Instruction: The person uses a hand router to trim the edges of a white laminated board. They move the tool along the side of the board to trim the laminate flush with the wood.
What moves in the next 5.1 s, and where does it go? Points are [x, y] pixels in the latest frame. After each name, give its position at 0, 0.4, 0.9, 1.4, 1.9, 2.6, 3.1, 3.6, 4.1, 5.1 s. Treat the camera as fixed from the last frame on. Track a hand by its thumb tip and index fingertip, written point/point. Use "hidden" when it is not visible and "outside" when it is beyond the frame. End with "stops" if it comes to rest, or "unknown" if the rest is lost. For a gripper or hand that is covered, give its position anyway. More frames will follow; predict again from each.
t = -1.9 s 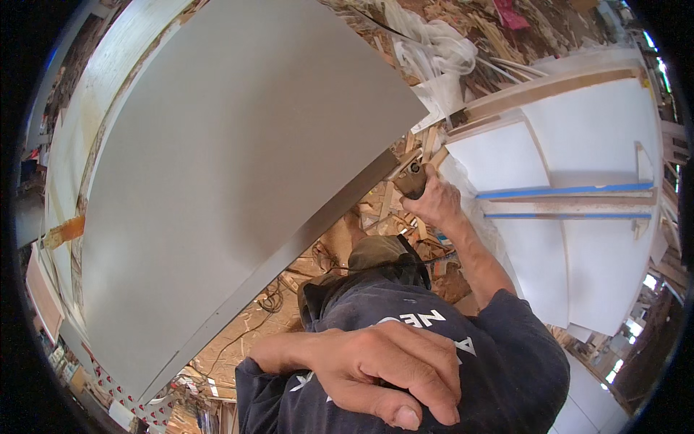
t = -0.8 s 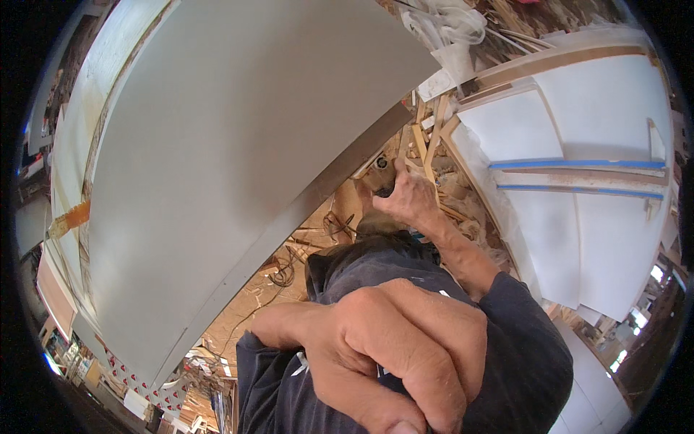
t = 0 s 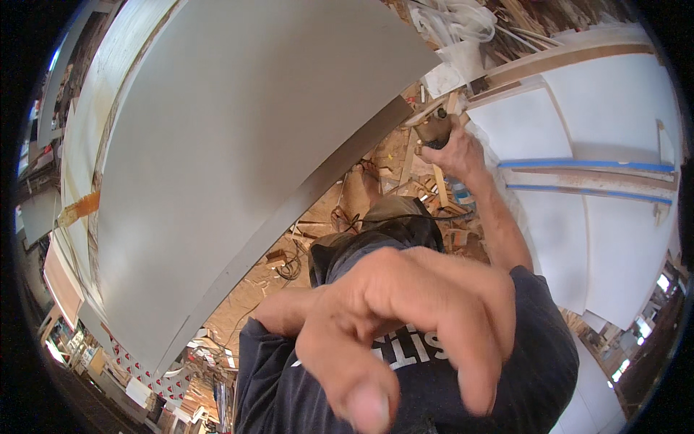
hand trim router: [435, 130] [422, 139] [391, 168] [328, 207] [331, 203] [431, 122] [374, 173] [338, 208] [298, 241] [250, 281]
left hand: [391, 431]/[465, 411] outside [267, 432]/[312, 427] [283, 255]/[250, 222] [299, 251]/[271, 220] [369, 216]/[348, 179] [232, 248]/[206, 239] [181, 274]/[163, 270] [181, 274]/[164, 262] [183, 265]/[165, 251]
right hand: [427, 148]/[450, 117] [414, 158]/[437, 126] [385, 187]/[408, 151] [329, 231]/[350, 200] [332, 226]/[352, 198] [428, 144]/[450, 116] [370, 200]/[395, 157] [333, 232]/[357, 195] [297, 264]/[315, 230] [252, 297]/[263, 277]

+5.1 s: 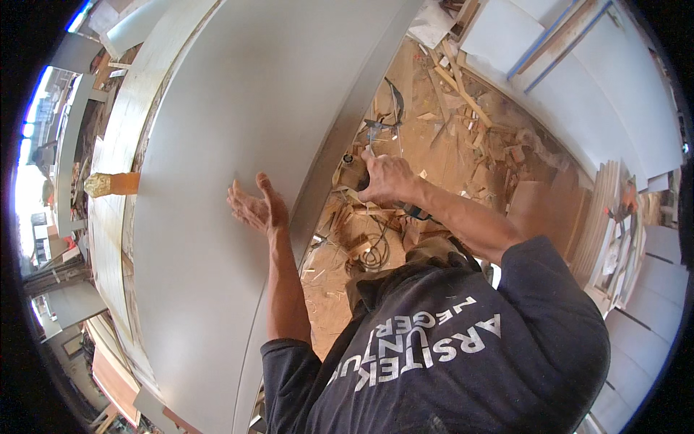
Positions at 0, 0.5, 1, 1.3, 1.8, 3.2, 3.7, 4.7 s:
hand trim router: [357, 174] [333, 231] [318, 273] [309, 295] [293, 331] [274, 392] [355, 381] [296, 356]
left hand: [263, 175]/[234, 184] [262, 236]/[240, 222] [198, 342]/[193, 340] [203, 355]/[196, 358] [203, 354]/[194, 352] [239, 419]/[224, 406] [322, 370]/[305, 345] [292, 399]/[271, 388]
right hand: [364, 196]/[372, 164] [340, 252]/[347, 216] [326, 294]/[332, 260] [317, 316]/[324, 284] [303, 350]/[308, 322] [280, 403]/[280, 383] [340, 382]/[359, 365] [296, 369]/[300, 344]

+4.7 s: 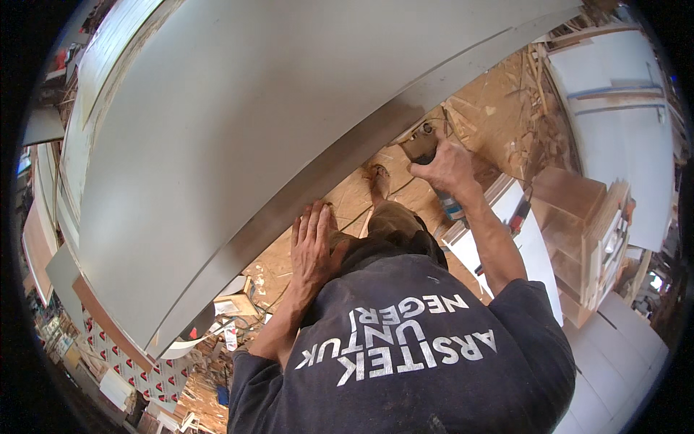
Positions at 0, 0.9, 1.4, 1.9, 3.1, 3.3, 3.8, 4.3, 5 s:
hand trim router: [424, 149] [291, 245] [247, 276] [227, 296] [197, 324] [194, 325] [190, 333] [189, 335] [232, 363]
left hand: [345, 243]/[324, 208] [160, 269]/[139, 265] [160, 263]/[139, 257] [162, 263]/[143, 253] [140, 325]/[127, 312] [132, 324]/[122, 317] [134, 316]/[125, 310] [135, 316]/[126, 310] [143, 338]/[146, 337]
right hand: [415, 168]/[437, 135] [290, 268]/[311, 236] [249, 296]/[265, 270] [231, 314]/[242, 296] [201, 338]/[208, 322] [199, 340]/[206, 323] [193, 346]/[199, 326] [192, 347]/[198, 333] [226, 368]/[235, 356]

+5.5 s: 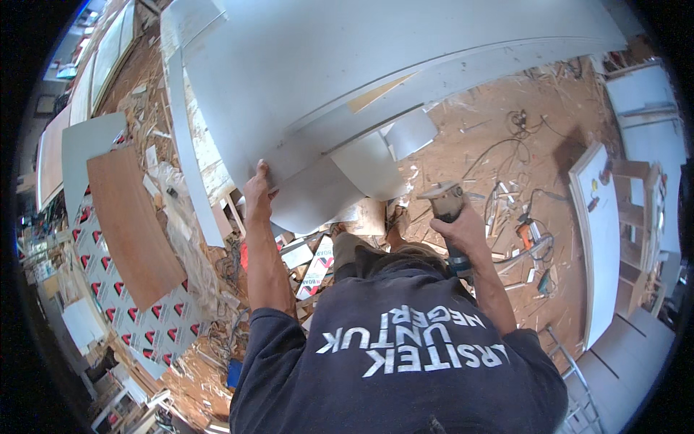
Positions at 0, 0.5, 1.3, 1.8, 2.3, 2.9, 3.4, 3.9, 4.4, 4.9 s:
hand trim router: [449, 209] [465, 148] [444, 138] [404, 151] [388, 161] [349, 184] [306, 211] [288, 223] [426, 230] [386, 184]
left hand: [261, 160]/[272, 169] [270, 175]/[271, 186] [266, 165]/[261, 177] [265, 160]/[262, 172] [269, 158]/[264, 173] [272, 158]/[267, 172] [276, 156]/[274, 168] [276, 155]/[275, 165] [360, 223]/[354, 186] [310, 218]/[301, 183]
right hand: [437, 222]/[458, 199] [452, 163]/[476, 144] [435, 158]/[456, 139] [400, 175]/[421, 155] [383, 185]/[405, 163] [342, 207]/[370, 182] [296, 232]/[325, 211] [283, 246]/[307, 222] [406, 234]/[436, 223] [374, 201]/[401, 179]

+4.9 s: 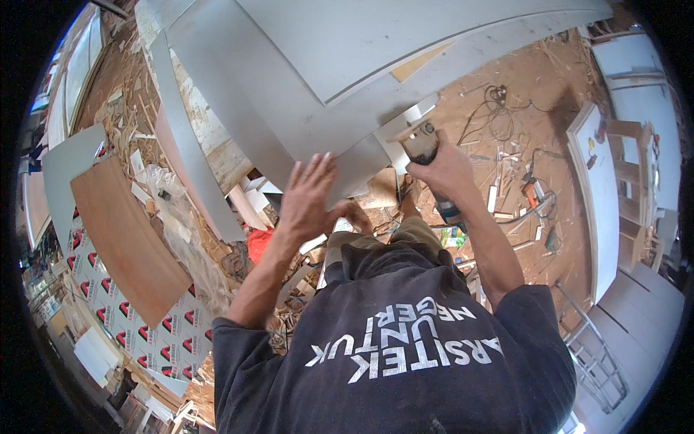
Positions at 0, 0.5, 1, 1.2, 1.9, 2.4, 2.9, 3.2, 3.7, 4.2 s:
hand trim router: [423, 146] [391, 154] [318, 207] [370, 196] [523, 165] [502, 79] [476, 102] [430, 126] [437, 124] [332, 186]
left hand: [343, 193]/[328, 156] [294, 143]/[280, 116] [290, 141]/[276, 115] [320, 159]/[300, 127] [484, 137]/[482, 101] [340, 51]/[312, 40] [241, 136]/[222, 141] [252, 146]/[234, 146] [257, 264]/[245, 269] [277, 288]/[266, 293]
right hand: [415, 166]/[436, 140] [378, 175]/[406, 150] [317, 228]/[341, 200] [360, 221]/[387, 189] [513, 163]/[529, 155] [501, 93]/[511, 77] [469, 115]/[484, 98] [428, 142]/[449, 121] [426, 144]/[449, 119] [332, 211]/[354, 187]

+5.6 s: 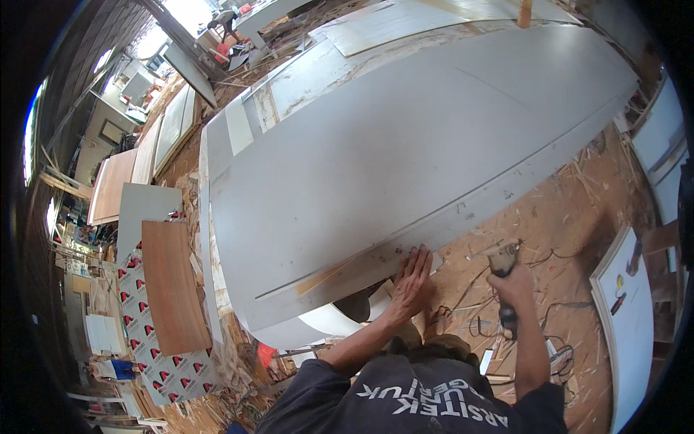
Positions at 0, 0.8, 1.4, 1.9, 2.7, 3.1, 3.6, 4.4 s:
hand trim router: [503, 266] [465, 258] [445, 285] [522, 333] [523, 313] [532, 233] [536, 228] [528, 230]
large white laminated board: [396, 141] [396, 141] [396, 141] [396, 141] [410, 189] [414, 183] [427, 183] [427, 183]
left hand: [435, 284]/[429, 255] [368, 315]/[364, 294] [351, 270]/[355, 264] [233, 284]/[229, 293] [265, 302]/[271, 306] [277, 282]/[256, 280] [291, 277]/[260, 270] [289, 273]/[259, 266]
right hand: [492, 278]/[514, 258] [455, 277]/[479, 258] [437, 304]/[463, 287] [513, 315]/[530, 301] [507, 315]/[537, 301] [524, 253]/[548, 225] [530, 247]/[547, 225] [523, 248]/[538, 230]

